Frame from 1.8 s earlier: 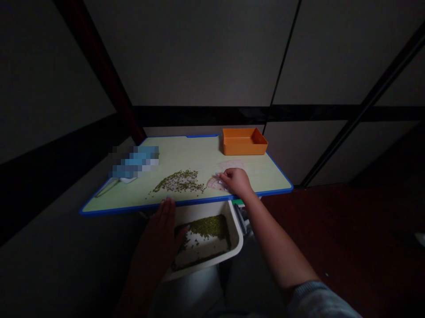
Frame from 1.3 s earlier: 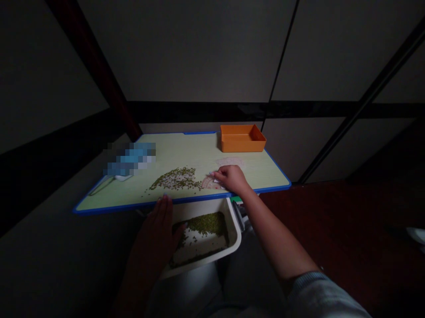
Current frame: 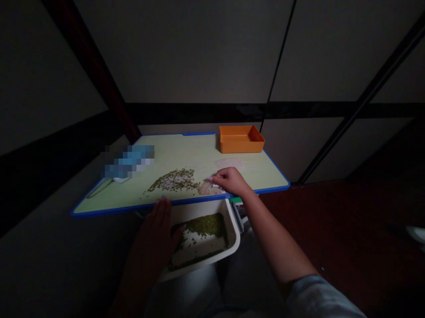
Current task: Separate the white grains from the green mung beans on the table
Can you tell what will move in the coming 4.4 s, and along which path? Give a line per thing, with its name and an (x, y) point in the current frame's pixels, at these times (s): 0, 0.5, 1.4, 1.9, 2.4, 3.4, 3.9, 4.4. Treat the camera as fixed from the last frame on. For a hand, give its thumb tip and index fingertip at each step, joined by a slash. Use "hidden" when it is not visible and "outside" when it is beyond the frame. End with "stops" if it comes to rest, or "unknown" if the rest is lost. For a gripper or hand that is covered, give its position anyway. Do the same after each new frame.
right hand: (209, 178)/(219, 186) (209, 177)/(218, 185) (208, 178)/(216, 185) (209, 177)/(219, 185) (209, 179)/(218, 185) (209, 179)/(219, 186) (213, 176)/(222, 183) (217, 174)/(223, 183)

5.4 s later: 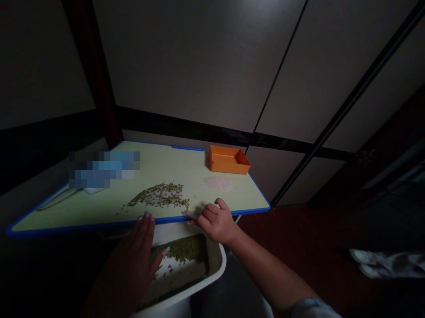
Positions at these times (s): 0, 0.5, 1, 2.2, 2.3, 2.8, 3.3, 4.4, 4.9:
translucent pink plastic scraper: (197, 212) (199, 211) (197, 209) (199, 203) (199, 202) (212, 198) (225, 207) (211, 186) (201, 186)
right hand: (192, 222)/(195, 218) (197, 219)/(207, 220) (197, 216)/(206, 217) (194, 205)/(203, 209) (196, 205)/(205, 208) (211, 196)/(219, 201) (226, 208)/(235, 215) (210, 186)/(216, 187) (206, 182)/(209, 186)

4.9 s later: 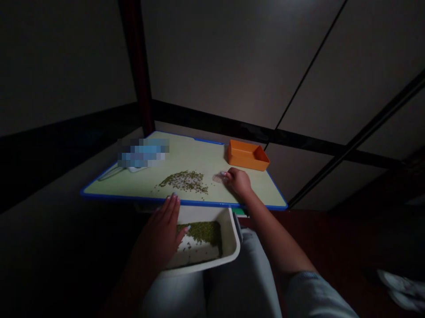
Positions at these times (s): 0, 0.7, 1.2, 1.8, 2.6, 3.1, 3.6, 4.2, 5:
translucent pink plastic scraper: (220, 178) (212, 186) (211, 175) (200, 172) (217, 186) (228, 187) (229, 189) (224, 192) (224, 197)
right hand: (224, 175)/(227, 178) (215, 181)/(217, 186) (215, 170)/(219, 174) (204, 167)/(207, 170) (221, 180)/(223, 184) (234, 181)/(234, 186) (234, 183)/(231, 183) (229, 187)/(229, 188) (227, 190)/(227, 191)

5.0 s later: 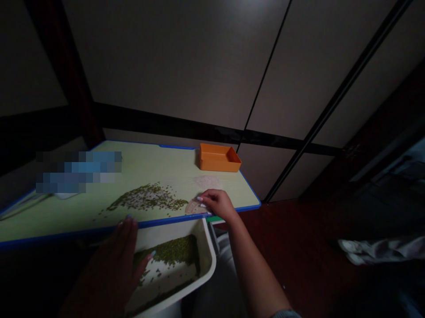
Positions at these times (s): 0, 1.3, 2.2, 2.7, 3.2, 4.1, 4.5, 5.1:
translucent pink plastic scraper: (195, 207) (197, 194) (196, 201) (198, 204) (197, 206) (196, 207) (193, 201) (197, 199)
right hand: (198, 198)/(199, 200) (202, 187)/(202, 190) (200, 193)/(198, 195) (201, 196)/(200, 198) (200, 198)/(199, 200) (199, 199)/(198, 200) (195, 195)/(194, 196) (202, 192)/(202, 193)

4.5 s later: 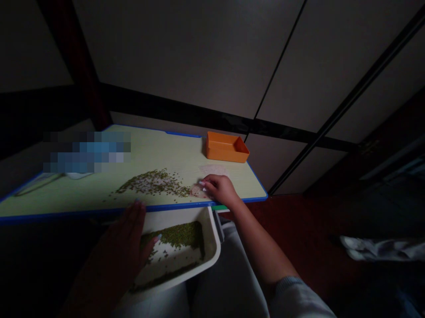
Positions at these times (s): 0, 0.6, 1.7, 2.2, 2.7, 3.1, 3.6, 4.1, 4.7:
translucent pink plastic scraper: (199, 189) (203, 187) (197, 198) (200, 192) (201, 189) (202, 188) (201, 186) (198, 190) (199, 193)

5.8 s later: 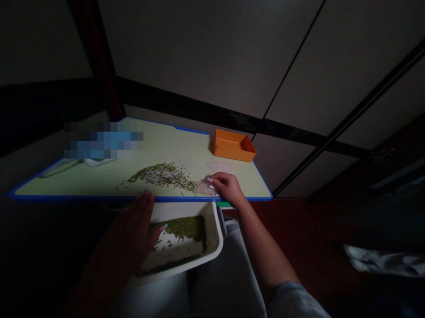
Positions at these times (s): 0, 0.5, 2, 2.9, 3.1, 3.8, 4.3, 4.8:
translucent pink plastic scraper: (205, 187) (204, 189) (206, 184) (212, 180) stops
right hand: (208, 180)/(208, 183) (207, 182)/(206, 183) (210, 178)/(210, 180) (218, 174)/(219, 177) stops

